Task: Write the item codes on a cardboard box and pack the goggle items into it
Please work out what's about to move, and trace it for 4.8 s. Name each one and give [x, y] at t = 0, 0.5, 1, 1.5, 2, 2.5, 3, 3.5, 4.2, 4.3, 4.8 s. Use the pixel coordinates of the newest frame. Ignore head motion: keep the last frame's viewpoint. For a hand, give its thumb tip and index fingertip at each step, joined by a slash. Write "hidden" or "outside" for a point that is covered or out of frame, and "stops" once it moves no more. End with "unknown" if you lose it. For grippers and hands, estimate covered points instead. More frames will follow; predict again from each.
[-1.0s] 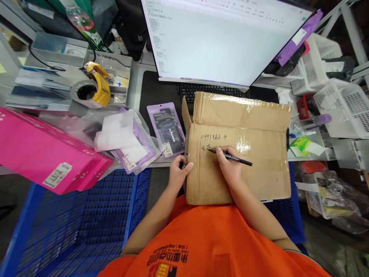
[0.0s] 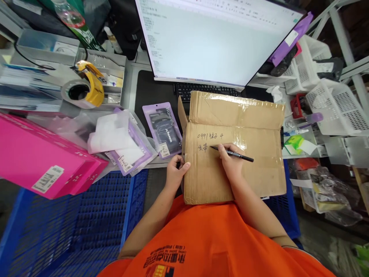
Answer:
black marker pen: [232, 153] [235, 155] [236, 156] [253, 160] [240, 142] [248, 147] [234, 181] [229, 181] [233, 181] [235, 181] [235, 179]
brown cardboard box: [234, 148] [234, 148] [234, 149] [233, 148] [233, 149] [234, 149] [236, 150] [240, 153] [236, 147] [236, 148] [233, 146]
right hand: [220, 144]/[220, 151] [225, 144]/[223, 152] [225, 147]/[224, 155] [243, 149]/[236, 156] [230, 132]/[227, 139] [238, 138]/[235, 146] [220, 171]/[217, 177] [215, 172]/[213, 175] [219, 172]/[218, 172] [221, 171]/[219, 171] [224, 171]/[221, 170]

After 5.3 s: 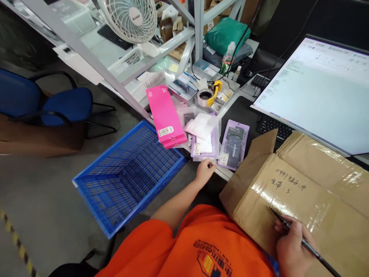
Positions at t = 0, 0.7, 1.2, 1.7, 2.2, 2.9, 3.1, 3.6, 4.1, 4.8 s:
black marker pen: [304, 242] [304, 243] [304, 242] [301, 237] [299, 233] [292, 228] [290, 226] [302, 235] [294, 231] [297, 234]
left hand: [215, 165]/[213, 167] [219, 171]/[217, 170] [220, 167]/[218, 167] [222, 163]/[220, 166] [221, 164]/[219, 164] [221, 164]/[220, 166] [221, 164]/[220, 166] [220, 165]/[220, 166] [223, 165]/[221, 164] [224, 165]/[222, 166]
right hand: [295, 221]/[282, 217] [296, 222]/[281, 218] [296, 223]/[280, 219] [291, 218]/[277, 216] [287, 212]/[276, 212] [280, 205]/[271, 208] [277, 205]/[269, 209] [287, 212]/[278, 214] [280, 210]/[277, 212] [286, 212]/[278, 215]

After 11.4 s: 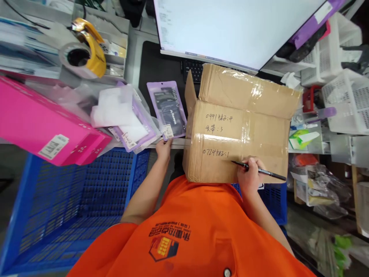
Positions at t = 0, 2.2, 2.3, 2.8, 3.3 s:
black marker pen: [259, 170] [225, 168] [234, 174] [229, 172] [224, 171]
brown cardboard box: [240, 126] [219, 135] [228, 140] [235, 129] [235, 129]
left hand: [170, 138]/[170, 139] [197, 164]/[189, 161] [196, 164]/[188, 163] [193, 158]/[186, 162] [193, 158]/[185, 162]
right hand: [248, 158]/[241, 166] [219, 163]/[219, 164] [218, 164]/[219, 166] [218, 161]/[215, 166] [213, 161]/[212, 166]

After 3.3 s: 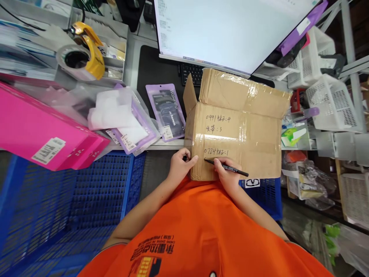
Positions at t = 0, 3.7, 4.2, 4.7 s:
black marker pen: [227, 167] hidden hidden [233, 158]
flat pink package with barcode label: [38, 127] [38, 127] [26, 121] [9, 120]
left hand: [196, 157]/[188, 161] [59, 152]/[69, 150] [63, 153]/[65, 145] [68, 153]/[59, 145]

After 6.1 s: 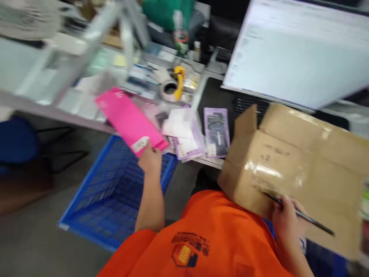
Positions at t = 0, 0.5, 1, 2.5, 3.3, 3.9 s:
black marker pen: hidden hidden [286, 206] [292, 211] stops

